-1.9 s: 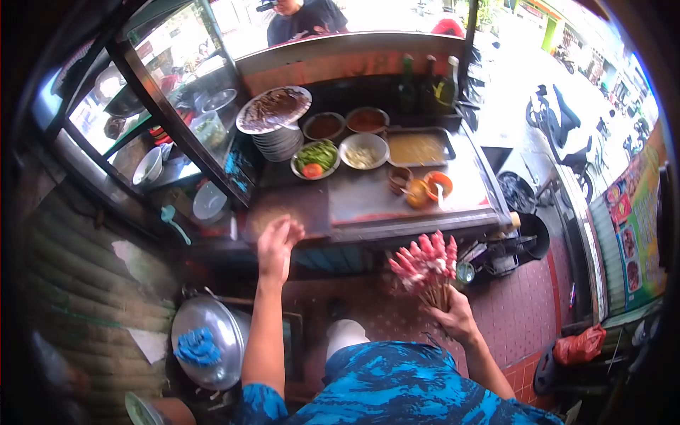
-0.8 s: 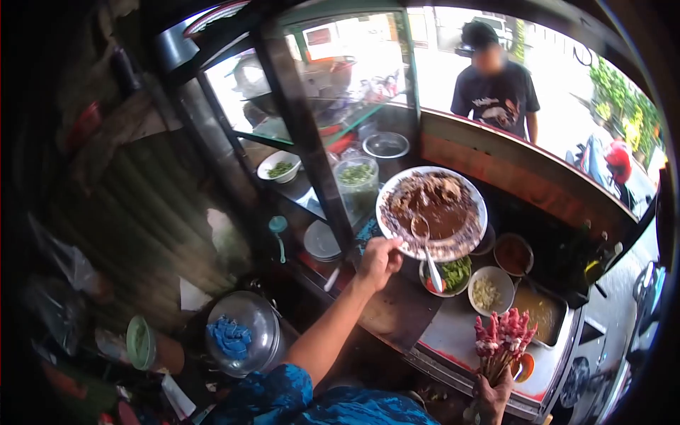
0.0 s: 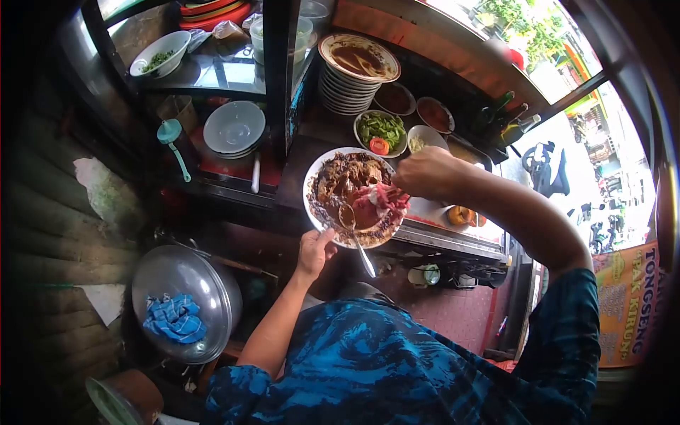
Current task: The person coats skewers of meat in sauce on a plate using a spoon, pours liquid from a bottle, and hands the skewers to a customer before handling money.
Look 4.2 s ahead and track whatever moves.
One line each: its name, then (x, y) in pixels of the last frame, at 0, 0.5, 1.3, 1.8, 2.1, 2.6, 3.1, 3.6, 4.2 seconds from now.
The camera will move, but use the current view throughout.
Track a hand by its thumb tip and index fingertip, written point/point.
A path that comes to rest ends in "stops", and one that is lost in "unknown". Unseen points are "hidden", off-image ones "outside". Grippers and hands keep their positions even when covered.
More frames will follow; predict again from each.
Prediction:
bunch of raw meat skewers: (385, 199) (375, 197) (371, 213) (379, 211) (367, 213) (360, 209) (338, 181) (352, 206) (338, 204)
metal spoon: (355, 236) (355, 231) (333, 215) (371, 210) (400, 194) (396, 191) (359, 206) (370, 211) (388, 193)
left hand: (332, 228)/(336, 238) (370, 262)/(372, 263) (370, 254)/(369, 253) (412, 251)/(405, 260) (366, 267)/(358, 264) (372, 251)/(373, 260) (347, 230)/(345, 242) (359, 243)/(362, 253) (347, 253)/(342, 250)
right hand: (410, 186)/(415, 186) (408, 187)/(413, 185) (379, 241)/(368, 252) (399, 228)/(394, 236) (431, 209)/(426, 206) (433, 194)/(427, 194) (393, 202)/(381, 200) (412, 212)/(406, 207) (423, 193)/(421, 195)

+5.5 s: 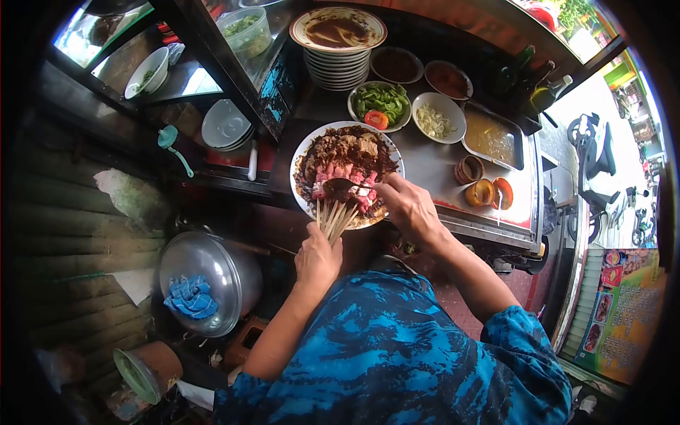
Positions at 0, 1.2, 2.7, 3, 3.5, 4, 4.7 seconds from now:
bunch of raw meat skewers: (342, 192) (347, 197) (295, 174) (291, 168) (292, 166) (301, 176) (333, 189)
metal spoon: (355, 186) (368, 173) (364, 182) (354, 177) (359, 175) (373, 189) (392, 185)
left hand: (340, 239)/(319, 231) (353, 235)/(361, 236) (295, 231)/(295, 238) (291, 223)/(291, 233) (293, 221)/(293, 230) (299, 230)/(294, 242) (345, 235)/(344, 251)
right hand: (390, 198)/(384, 189) (399, 192)/(392, 184) (379, 177)/(374, 174) (375, 170)/(370, 166) (382, 167)/(374, 165) (398, 196)/(387, 190) (411, 189)/(413, 189)

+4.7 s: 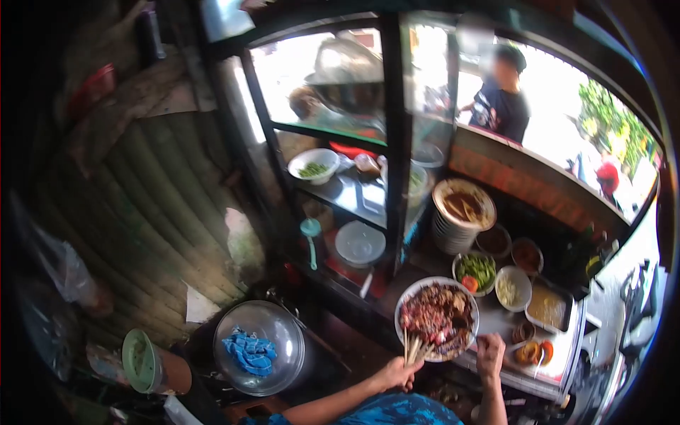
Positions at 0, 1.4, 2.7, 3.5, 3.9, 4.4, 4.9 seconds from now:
metal spoon: (467, 334) (478, 327) (488, 324) (476, 331) (478, 328) (470, 322) (474, 324)
dark sauce bottle with teal cap: (312, 236) (350, 268) (439, 290) (316, 238) (323, 241) (323, 243) (320, 238)
left hand: (422, 361)/(414, 374) (342, 285)/(348, 253) (413, 295)/(438, 271) (329, 244)/(316, 236) (324, 264)/(315, 261) (336, 253)/(311, 237) (324, 249)/(307, 237)
right hand: (480, 339)/(481, 340) (491, 341)/(491, 338) (500, 333)/(500, 331) (488, 344)/(488, 342) (488, 341)/(488, 338) (484, 331)/(483, 328) (488, 335)/(486, 331)

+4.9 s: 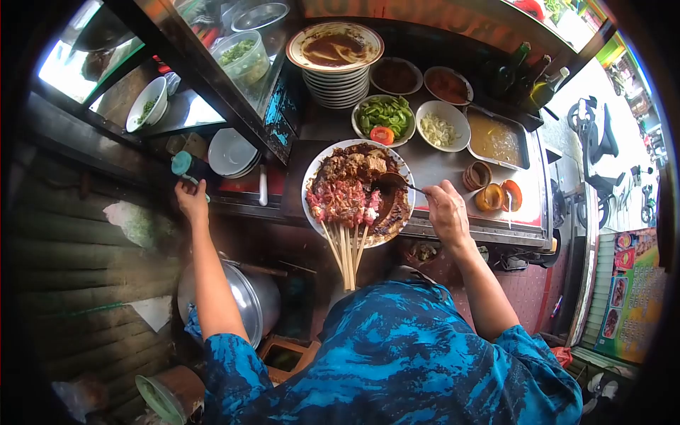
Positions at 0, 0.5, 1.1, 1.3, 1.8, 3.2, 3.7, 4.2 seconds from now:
bunch of raw meat skewers: (344, 212) (344, 212) (308, 175) (311, 175) (320, 180) (317, 183) (341, 208) (318, 193)
metal spoon: (407, 186) (409, 185) (375, 193) (367, 196) (396, 194) (382, 220) (398, 199) (381, 219)
left hand: (203, 178)/(183, 178) (345, 251)/(354, 255) (308, 235)/(310, 238) (310, 235)/(313, 238) (319, 237)/(322, 240) (319, 231)/(322, 239) (358, 251)/(361, 256) (329, 246)/(329, 250)
right hand: (430, 195)/(426, 191) (431, 198)/(426, 193) (392, 190)/(386, 185) (386, 191)/(378, 188) (419, 205)/(413, 201) (407, 216)/(400, 212) (424, 211)/(415, 204) (405, 220)/(399, 216)

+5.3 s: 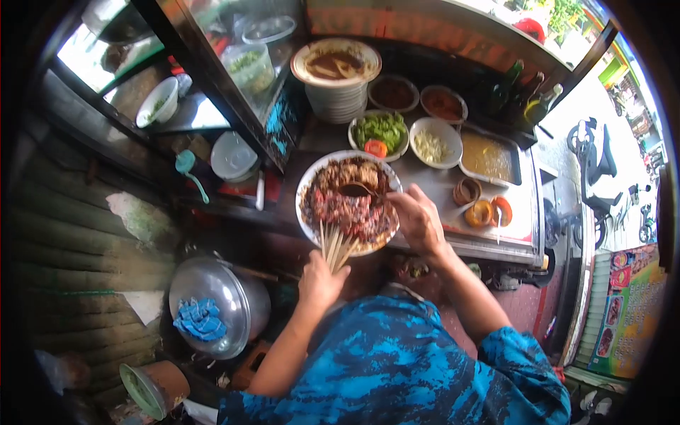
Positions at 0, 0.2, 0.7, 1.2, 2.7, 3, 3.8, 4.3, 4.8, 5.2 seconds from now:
bunch of raw meat skewers: (344, 222) (348, 222) (334, 208) (332, 207) (341, 206) (344, 216) (342, 214) (345, 211) (345, 215) (347, 217)
metal spoon: (371, 192) (391, 196) (381, 199) (388, 211) (402, 198) (386, 203) (378, 208) (391, 201) stops
left hand: (348, 268)/(322, 259) (347, 268)/(326, 263) (327, 260)/(337, 263) (332, 249)/(343, 253) (328, 245)/(336, 254) (337, 251)/(323, 256) (328, 251)/(315, 253) (329, 253)/(315, 247) (331, 250)/(324, 251) (344, 255)/(339, 256)
right hand: (398, 210)/(391, 198) (416, 208)/(410, 200) (406, 208)/(398, 202) (414, 222)/(408, 219) (424, 209)/(421, 205) (410, 213)/(405, 208) (398, 216)/(395, 211) (417, 212)/(412, 208) (415, 215)/(412, 210) (415, 209)/(412, 207)

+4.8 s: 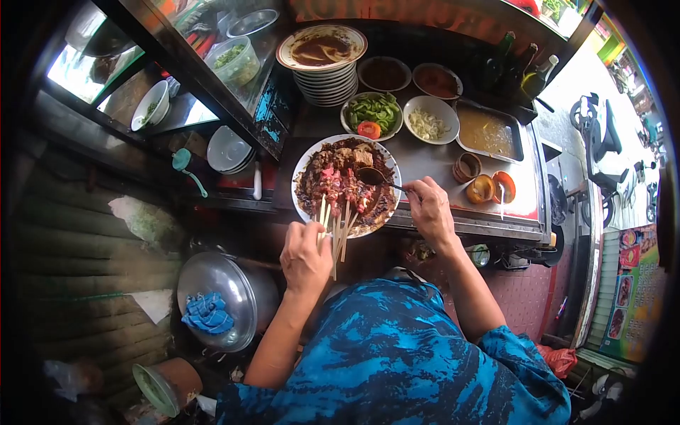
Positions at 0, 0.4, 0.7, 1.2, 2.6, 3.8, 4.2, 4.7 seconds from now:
bunch of raw meat skewers: (338, 198) (341, 199) (338, 204) (339, 202) (343, 201) (333, 187) (315, 189) (328, 192)
metal spoon: (387, 183) (386, 179) (376, 191) (374, 188) (363, 188) (374, 186) (378, 207) (367, 185)
left hand: (326, 234)/(320, 235) (341, 238)/(335, 240) (351, 249)/(338, 236) (347, 249)/(347, 250) (333, 234)/(345, 247) (326, 238)/(330, 247) (315, 232)/(320, 240) (321, 231)/(335, 238)
right hand: (412, 194)/(408, 188) (410, 187)/(407, 186) (399, 196)/(394, 192) (401, 196)/(393, 191) (393, 190)/(385, 185) (381, 193)/(378, 188) (401, 202)/(392, 199) (395, 195)/(391, 187)

